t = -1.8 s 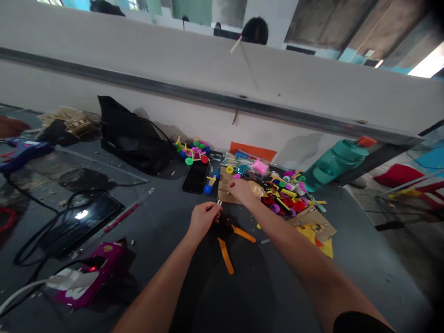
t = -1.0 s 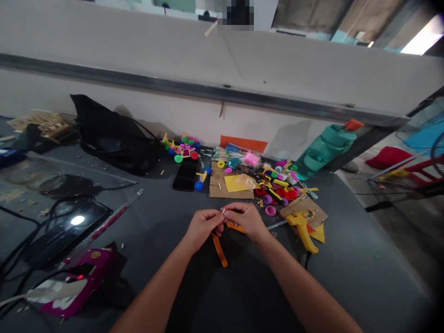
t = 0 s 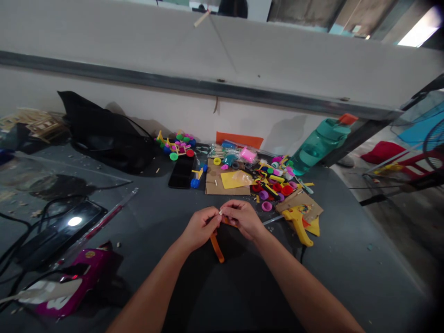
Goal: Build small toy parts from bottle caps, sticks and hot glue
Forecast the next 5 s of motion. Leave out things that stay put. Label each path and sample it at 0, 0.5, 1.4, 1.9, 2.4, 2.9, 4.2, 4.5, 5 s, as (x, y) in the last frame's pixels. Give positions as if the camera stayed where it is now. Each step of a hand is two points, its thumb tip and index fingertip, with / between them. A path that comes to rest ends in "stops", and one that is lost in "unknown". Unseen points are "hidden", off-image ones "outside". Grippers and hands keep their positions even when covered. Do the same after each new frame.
orange-handled wire stripper pliers: (218, 232) (218, 232) (215, 229) (226, 217) (227, 220) (227, 223) stops
short wooden stick pieces: (221, 213) (220, 212) (210, 203) (211, 205) (215, 211) (219, 212) (215, 215) stops
left hand: (221, 216)/(221, 225) (220, 214)/(221, 217) (210, 205)/(213, 211) (210, 207)/(213, 214) (216, 211)/(218, 219) (218, 215)/(220, 220) (219, 215)/(218, 223) (218, 215)/(216, 224) (217, 216)/(215, 225)
right hand: (222, 210)/(221, 211) (222, 210)/(224, 212) (214, 244)/(225, 215) (232, 234)/(233, 213) (231, 238)/(230, 215) (230, 241)/(231, 215) (230, 241)/(229, 224) stops

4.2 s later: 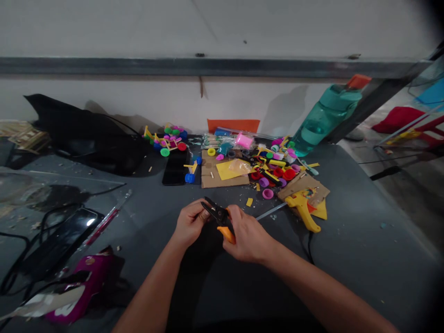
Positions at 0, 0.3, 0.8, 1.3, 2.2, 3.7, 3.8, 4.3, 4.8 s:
left hand: (212, 211)/(213, 219) (212, 211)/(212, 220) (211, 212)/(210, 221) (212, 212)/(212, 220) (214, 211)/(215, 217) (211, 213)/(212, 220) (210, 215)/(212, 220) (205, 223)/(208, 223) (205, 225)/(208, 222)
right hand: (227, 236)/(225, 218) (229, 234)/(226, 216) (230, 236)/(227, 217) (224, 236)/(225, 211) (227, 234)/(229, 219) (230, 234)/(228, 219) (229, 236)/(227, 218) (225, 245)/(223, 218) (227, 245)/(222, 220)

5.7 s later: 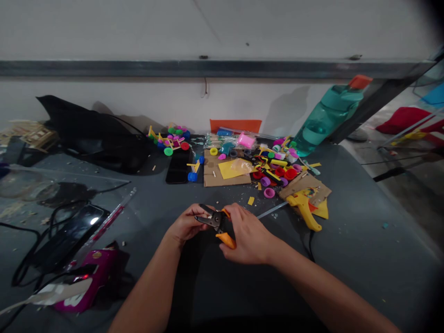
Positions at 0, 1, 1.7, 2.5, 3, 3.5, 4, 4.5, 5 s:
short wooden stick pieces: (210, 216) (210, 217) (209, 208) (212, 206) (210, 207) (212, 208) (210, 212) stops
left hand: (206, 220)/(208, 220) (207, 222)/(214, 215) (209, 207)/(211, 211) (213, 208)/(215, 214) (214, 209)/(215, 214) (214, 209)/(215, 214) (213, 211)/(213, 218) (208, 215)/(210, 217) (208, 216)/(210, 220)
right hand: (224, 245)/(222, 214) (230, 239)/(225, 220) (223, 235)/(226, 211) (224, 235)/(226, 210) (227, 230)/(228, 215) (224, 235)/(227, 211) (228, 231)/(229, 217) (223, 240)/(224, 214) (226, 239)/(225, 217)

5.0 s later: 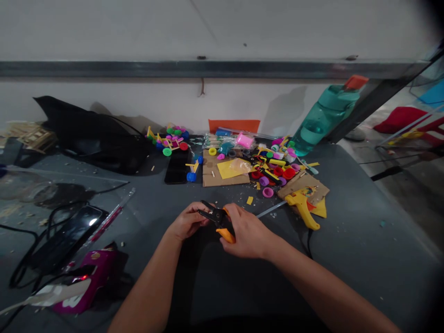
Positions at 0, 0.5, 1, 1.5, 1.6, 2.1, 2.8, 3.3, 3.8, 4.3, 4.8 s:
orange-handled wire stripper pliers: (223, 221) (222, 221) (222, 221) (225, 214) (222, 217) (223, 219) (219, 208) (218, 203) stops
short wooden stick pieces: (210, 213) (210, 213) (209, 215) (210, 208) (208, 209) (210, 212) (179, 179) (225, 174) (248, 174) (246, 178) (224, 197)
left hand: (207, 216)/(208, 220) (205, 217)/(208, 215) (206, 218)/(208, 218) (208, 209)/(206, 217) (206, 210)/(207, 213) (207, 214)/(209, 215) (181, 182)/(183, 188) (226, 173)/(228, 182) (249, 176)/(244, 192) (245, 183)/(244, 193) (224, 196)/(223, 210)
right hand: (224, 239)/(223, 217) (222, 242)/(223, 216) (224, 238)/(224, 218) (222, 235)/(226, 211) (221, 238)/(224, 212) (220, 240)/(222, 217) (220, 222)/(220, 196) (222, 194)/(219, 181) (252, 177)/(248, 174) (251, 174)/(249, 176) (225, 193)/(224, 195)

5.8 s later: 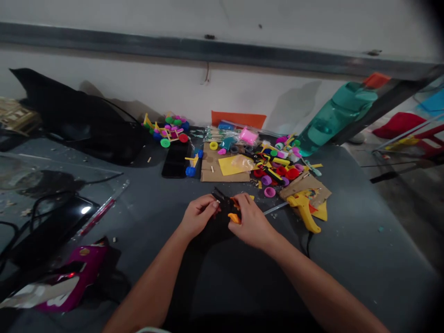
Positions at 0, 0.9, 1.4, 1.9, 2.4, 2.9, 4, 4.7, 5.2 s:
orange-handled wire stripper pliers: (230, 206) (228, 211) (228, 213) (228, 216) (228, 215) (227, 217) (226, 216) (234, 202) (226, 209)
short wooden stick pieces: (218, 203) (215, 206) (216, 210) (215, 212) (214, 213) (215, 214) (213, 213) (214, 200) (215, 201)
left hand: (218, 203)/(219, 211) (217, 205)/(216, 214) (221, 217)/(215, 224) (217, 216)/(214, 221) (215, 218)/(215, 217) (216, 215)/(214, 221) (215, 214)/(212, 218) (215, 202)/(214, 206) (215, 205)/(214, 203)
right hand: (235, 220)/(231, 206) (233, 220)/(231, 208) (230, 226)/(229, 206) (231, 228)/(227, 209) (231, 225)/(230, 213) (229, 229)/(225, 208) (229, 228)/(225, 200) (229, 212)/(233, 203) (224, 219)/(228, 201)

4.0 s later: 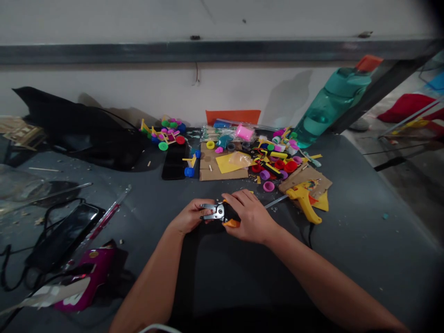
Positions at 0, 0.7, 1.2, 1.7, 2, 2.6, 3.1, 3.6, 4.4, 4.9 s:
orange-handled wire stripper pliers: (225, 213) (233, 199) (225, 206) (225, 206) (225, 206) (224, 206) (224, 206) (224, 205) (232, 195) (236, 192)
short wooden stick pieces: (212, 211) (212, 198) (213, 199) (213, 201) (213, 201) (212, 201) (212, 201) (212, 203) (212, 197) (209, 193)
left hand: (214, 212)/(212, 216) (212, 200)/(213, 203) (214, 203)/(213, 201) (214, 202)/(214, 204) (215, 203)/(215, 205) (213, 203)/(213, 204) (213, 202)/(213, 205) (214, 202)/(214, 204) (213, 199)/(214, 203) (212, 195)/(213, 202)
right hand: (229, 224)/(222, 197) (228, 208)/(232, 199) (224, 216)/(227, 198) (223, 216)/(227, 198) (223, 216)/(226, 199) (223, 215)/(224, 201) (225, 215)/(226, 202) (226, 213)/(227, 206) (227, 204)/(236, 191) (229, 200)/(235, 180)

